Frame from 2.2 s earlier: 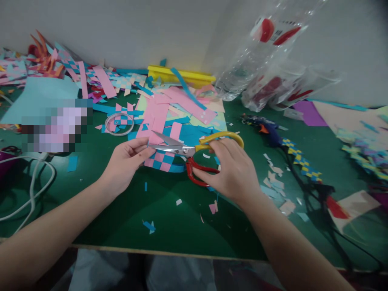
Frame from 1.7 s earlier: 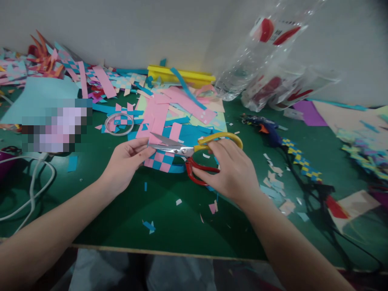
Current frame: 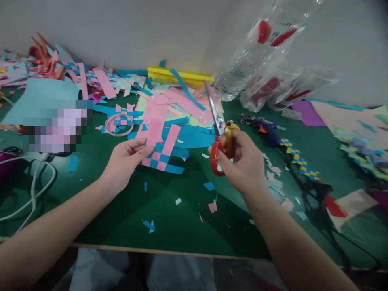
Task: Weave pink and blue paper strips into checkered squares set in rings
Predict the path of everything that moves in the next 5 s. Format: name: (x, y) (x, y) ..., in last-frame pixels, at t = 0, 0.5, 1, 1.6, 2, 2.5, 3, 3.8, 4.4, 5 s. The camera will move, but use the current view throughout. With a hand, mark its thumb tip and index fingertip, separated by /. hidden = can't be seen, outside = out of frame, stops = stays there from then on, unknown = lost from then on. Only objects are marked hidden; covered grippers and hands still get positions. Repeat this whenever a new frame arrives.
scissors with red and yellow handles: (221, 135) (191, 160) (192, 159) (191, 157) (191, 157) (190, 157) (201, 152) (193, 154) stops
left hand: (154, 147)/(152, 142) (158, 150)/(155, 144) (159, 158)/(157, 142) (156, 155)/(155, 142) (156, 155)/(155, 142) (157, 153)/(156, 143) (156, 148)/(154, 142) (149, 146)/(147, 134) (153, 148)/(151, 133) (153, 149)/(152, 134)
right hand: (210, 150)/(216, 136) (187, 173)/(197, 150) (189, 171)/(198, 152) (190, 170)/(198, 150) (190, 169)/(199, 150) (191, 169)/(198, 151) (197, 167)/(204, 145) (194, 165)/(198, 146) (193, 168)/(196, 148) (194, 168)/(196, 150)

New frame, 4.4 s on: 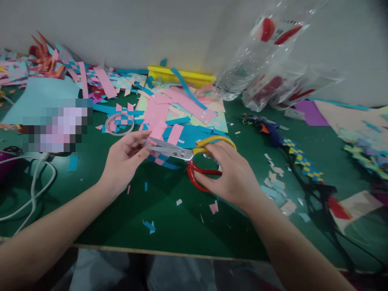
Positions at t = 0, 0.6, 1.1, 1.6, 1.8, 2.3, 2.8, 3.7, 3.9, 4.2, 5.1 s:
scissors with red and yellow handles: (193, 156) (193, 156) (193, 155) (196, 154) (199, 154) (220, 133) (213, 137) (216, 137) stops
pink and blue woven paper square with long tails: (160, 153) (160, 154) (160, 154) (160, 153) (158, 152) (155, 149) (153, 147) (169, 145) stops
left hand: (153, 148)/(152, 132) (153, 149)/(153, 134) (154, 148)/(153, 134) (154, 146)/(151, 135) (154, 147)/(151, 135) (149, 142)/(145, 132) (148, 142)/(144, 135) (159, 148)/(156, 136) (160, 152)/(157, 135) (159, 152)/(158, 138) (158, 150)/(155, 134)
right hand: (195, 168)/(197, 148) (195, 168)/(197, 150) (195, 168)/(197, 150) (197, 167)/(200, 149) (195, 171)/(203, 147) (210, 149)/(227, 133) (217, 142)/(225, 126) (178, 148)/(177, 148) (180, 148)/(179, 148) (180, 148)/(179, 148) (175, 154)/(174, 151)

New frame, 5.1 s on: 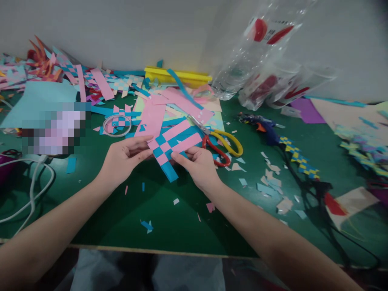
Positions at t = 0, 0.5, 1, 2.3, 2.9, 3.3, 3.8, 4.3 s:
pink and blue woven paper square with long tails: (165, 148) (163, 149) (162, 150) (159, 165) stops
thin white tape roll: (117, 125) (117, 125) (117, 125) (117, 125) (117, 125) (117, 125) (117, 125) (140, 135)
left hand: (153, 151)/(151, 135) (160, 157)/(157, 157) (156, 156)/(156, 154) (154, 172)/(156, 154) (153, 169)/(157, 155) (144, 155)/(146, 140) (115, 137)/(117, 136) (146, 149)/(146, 149)
right hand: (171, 155)/(170, 152) (170, 154)/(168, 155) (173, 153)/(169, 154) (170, 160)/(168, 160) (172, 159)/(170, 162) (174, 157)/(170, 160) (173, 158)/(171, 160) (161, 182)/(154, 168)

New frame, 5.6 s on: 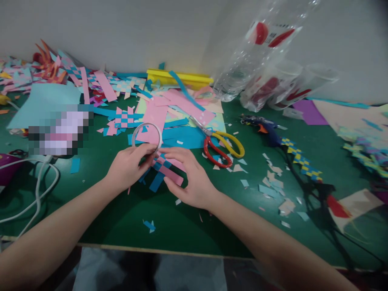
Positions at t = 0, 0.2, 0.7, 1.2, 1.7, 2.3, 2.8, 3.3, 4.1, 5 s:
thin white tape roll: (147, 140) (146, 141) (147, 142) (156, 151) (155, 155) (162, 161) (139, 136) (125, 134) (126, 135) (130, 133)
small white piece of tape: hidden hidden hidden hidden hidden hidden (169, 175) (167, 165) (171, 168) (181, 153)
left hand: (153, 155)/(156, 150) (153, 156)/(157, 150) (154, 156)/(158, 150) (163, 167)/(162, 166) (161, 169)/(163, 169) (164, 172)/(169, 173) (137, 144)/(141, 144) (132, 137)/(133, 133) (133, 140)/(136, 136) (166, 192)/(175, 161)
right hand: (167, 178)/(163, 158) (166, 178)/(163, 156) (170, 170)/(164, 154) (170, 165)/(169, 166) (169, 169)/(168, 174) (175, 178)/(170, 182) (173, 175)/(170, 178) (174, 167)/(166, 169) (175, 165)/(181, 171) (185, 154)/(183, 151)

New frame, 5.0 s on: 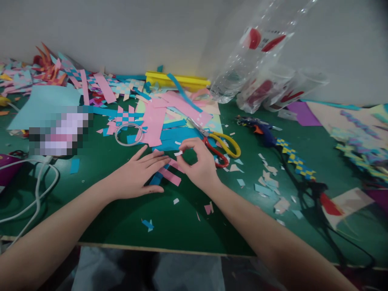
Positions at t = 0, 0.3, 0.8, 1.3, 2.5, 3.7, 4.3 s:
pink and blue woven paper square with long tails: (159, 164) (155, 166) (150, 165) stops
small white piece of tape: (178, 154) (178, 154) (173, 168) (172, 167) (172, 166) (172, 161) (165, 167)
left hand: (164, 192)/(173, 161) (162, 186)/(169, 166) (153, 173)/(157, 151) (154, 173)/(159, 151) (155, 175)/(158, 153) (154, 172)/(156, 156) (160, 172)/(163, 167)
right hand: (182, 154)/(180, 151) (182, 155)/(180, 151) (174, 169)/(167, 159) (173, 170)/(164, 162) (172, 169)/(165, 153) (174, 163)/(168, 157) (168, 168)/(166, 170)

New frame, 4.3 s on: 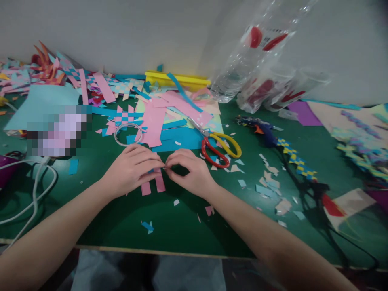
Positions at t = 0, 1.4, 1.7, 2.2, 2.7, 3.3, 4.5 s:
small white piece of tape: (166, 167) (162, 205) (162, 203) (168, 202) (174, 201) hidden hidden
left hand: (160, 173)/(163, 167) (154, 165)/(157, 166) (154, 164)/(157, 165) (150, 167)/(157, 165) (154, 170)/(159, 165) (153, 163)/(155, 163) (153, 163)/(153, 163)
right hand: (168, 168)/(167, 171) (163, 206)/(168, 207) (165, 205)/(170, 203) (165, 194)/(166, 193) (174, 198)/(163, 187) (163, 174)/(161, 175) (164, 171)/(162, 175)

